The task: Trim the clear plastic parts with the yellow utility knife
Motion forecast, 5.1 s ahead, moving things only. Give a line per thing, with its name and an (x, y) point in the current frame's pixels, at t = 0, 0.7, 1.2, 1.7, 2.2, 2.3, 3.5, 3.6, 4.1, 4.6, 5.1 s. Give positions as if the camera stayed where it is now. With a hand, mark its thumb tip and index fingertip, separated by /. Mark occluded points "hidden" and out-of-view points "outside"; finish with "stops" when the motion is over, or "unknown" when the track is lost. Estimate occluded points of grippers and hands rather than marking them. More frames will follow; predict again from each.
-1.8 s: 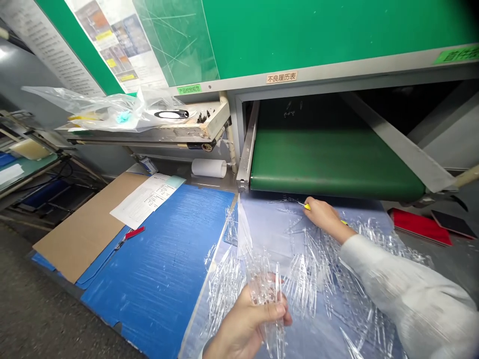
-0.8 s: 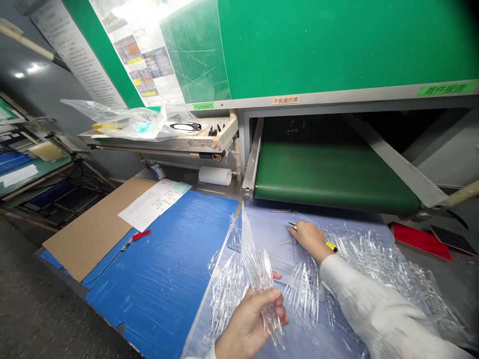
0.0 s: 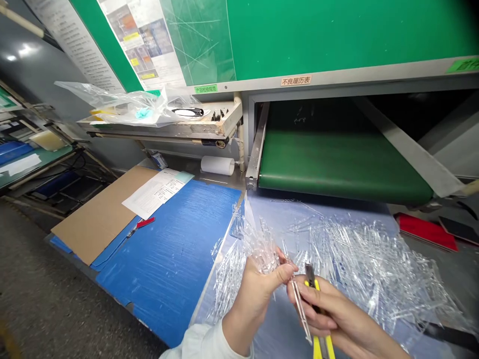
yellow utility knife: (318, 314) (312, 331) (318, 334) (343, 301) (341, 281) (339, 280) (328, 292) (328, 292) (324, 287) (329, 289) (331, 285)
bundle of clear plastic parts: (262, 251) (261, 247) (274, 260) (276, 267) (281, 272) (284, 274) (270, 262) (270, 262) (272, 263) (281, 274) (284, 275)
slender clear plastic part: (301, 307) (285, 278) (307, 277) (309, 270) (309, 262) (307, 263) (289, 277) (290, 277) (291, 277) (297, 302) (298, 303)
left hand: (293, 264)/(283, 259) (282, 257)/(278, 257) (300, 285)/(296, 286) (297, 286)/(292, 283) (300, 293)/(294, 292) (302, 297)/(297, 296) (297, 281)/(295, 278) (296, 280)/(295, 277) (298, 281)/(295, 279) (310, 293)/(305, 296) (311, 292)/(310, 298)
right hand: (295, 282)/(298, 304) (281, 316)/(285, 338) (287, 309)/(292, 335) (323, 266)/(316, 278) (321, 249)/(310, 249) (319, 249)/(307, 247) (307, 284)/(301, 292) (308, 284)/(302, 295) (308, 282)/(303, 288) (304, 279)/(312, 291) (304, 274)/(310, 295)

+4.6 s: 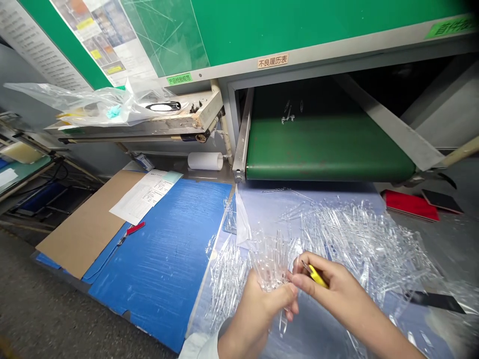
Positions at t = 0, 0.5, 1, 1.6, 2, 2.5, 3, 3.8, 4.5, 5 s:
yellow utility knife: (317, 276) (319, 271) (330, 241) (309, 205) (284, 191) (318, 284) (306, 316) (354, 296) (326, 296) (321, 295)
bundle of clear plastic parts: (269, 267) (273, 267) (262, 282) (272, 284) (251, 266) (253, 246) (247, 248) (262, 255) (264, 267) (262, 268)
slender clear plastic part: hidden hidden hidden hidden hidden (277, 259) (273, 255) (329, 332) (295, 275) (286, 277)
left hand: (298, 284)/(294, 287) (299, 282)/(298, 288) (278, 296)/(278, 264) (290, 327)/(292, 293) (265, 278)/(265, 275) (278, 255)/(275, 253) (275, 258)/(274, 261) (283, 276)/(277, 278) (295, 286)/(291, 293) (289, 286)/(289, 292)
right hand: (292, 269)/(302, 279) (292, 264)/(299, 284) (314, 237)/(317, 245) (284, 206)/(285, 199) (262, 195)/(261, 189) (298, 281)/(276, 280) (272, 304)/(269, 318) (330, 257)/(345, 280) (306, 290)/(304, 304) (301, 290)/(299, 302)

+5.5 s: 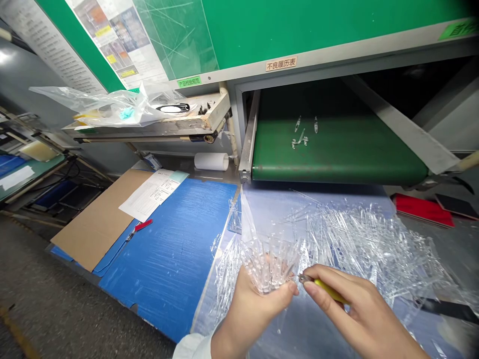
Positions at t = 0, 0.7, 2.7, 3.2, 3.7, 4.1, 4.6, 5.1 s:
yellow utility knife: (328, 290) (345, 288) (327, 139) (320, 174) (344, 315) (335, 342) (185, 301) (129, 286)
bundle of clear plastic parts: (269, 267) (286, 276) hidden (240, 263) (255, 339) (177, 295) (135, 255) (109, 238)
slender clear plastic part: (293, 279) (302, 307) hidden hidden hidden hidden hidden hidden
slender clear plastic part: hidden hidden (318, 133) (287, 170) (299, 342) (281, 307) (140, 265) (112, 243)
left hand: (295, 283)/(294, 289) (316, 299)/(307, 298) unknown
right hand: (303, 285)/(298, 290) (311, 274)/(322, 294) (321, 143)/(325, 140) (300, 176)/(304, 183) (294, 327)/(315, 342) (288, 301)/(296, 307) unknown

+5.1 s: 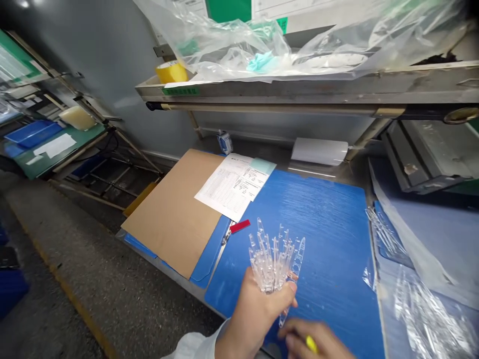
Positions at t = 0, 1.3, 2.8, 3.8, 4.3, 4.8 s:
yellow utility knife: (311, 344) hidden (330, 237) (415, 274) outside hidden
bundle of clear plastic parts: (272, 262) (288, 190) (296, 188) (345, 237) (327, 283) outside
slender clear plastic part: (293, 277) (298, 222) (306, 223) (330, 250) hidden hidden
left hand: (298, 283)/(294, 278) (303, 216)/(296, 219) (313, 218)/(307, 226) (267, 254)/(295, 229) (301, 288)/(299, 252) outside

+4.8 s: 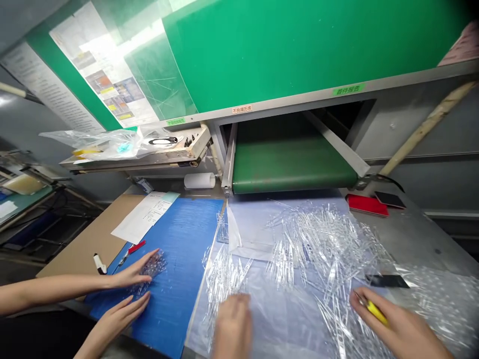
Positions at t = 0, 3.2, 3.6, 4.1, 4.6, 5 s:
yellow utility knife: hidden (354, 294) (385, 295) (378, 307) (370, 321) (390, 282)
slender clear plastic part: hidden (323, 306) (327, 272) (329, 294) (326, 296) (325, 259)
left hand: (240, 315)/(246, 301) (309, 291)/(338, 312) (290, 260)/(309, 272) (319, 263)/(319, 264) (323, 270)/(320, 266) (295, 257)/(296, 259)

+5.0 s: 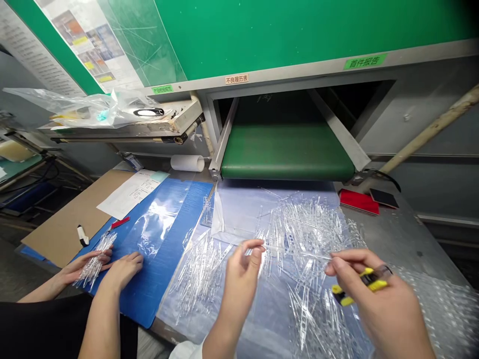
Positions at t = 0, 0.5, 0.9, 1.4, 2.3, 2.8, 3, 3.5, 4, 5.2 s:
yellow utility knife: (362, 284) (319, 280) (325, 291) (357, 279) (322, 294) (320, 293) (320, 293) (320, 295) (324, 296) (328, 323)
slender clear plastic part: (298, 253) (288, 274) (283, 275) (302, 260) (280, 278) (281, 279) (281, 279) (281, 280) (283, 284) (280, 276)
left hand: (265, 247)/(268, 250) (291, 265)/(288, 265) (297, 277)/(293, 283) (281, 258)/(283, 261) (295, 277)/(292, 285) (299, 277)/(290, 285) (299, 278)/(291, 286) (301, 277)/(291, 287) (304, 283)/(296, 297) (284, 261)/(288, 269)
right hand: (328, 257)/(331, 263) (314, 278)/(304, 285) (301, 282)/(299, 298) (325, 252)/(331, 262) (301, 285)/(294, 296) (300, 285)/(290, 294) (300, 285)/(289, 291) (301, 287)/(290, 293) (303, 287)/(298, 297) (302, 315)/(308, 322)

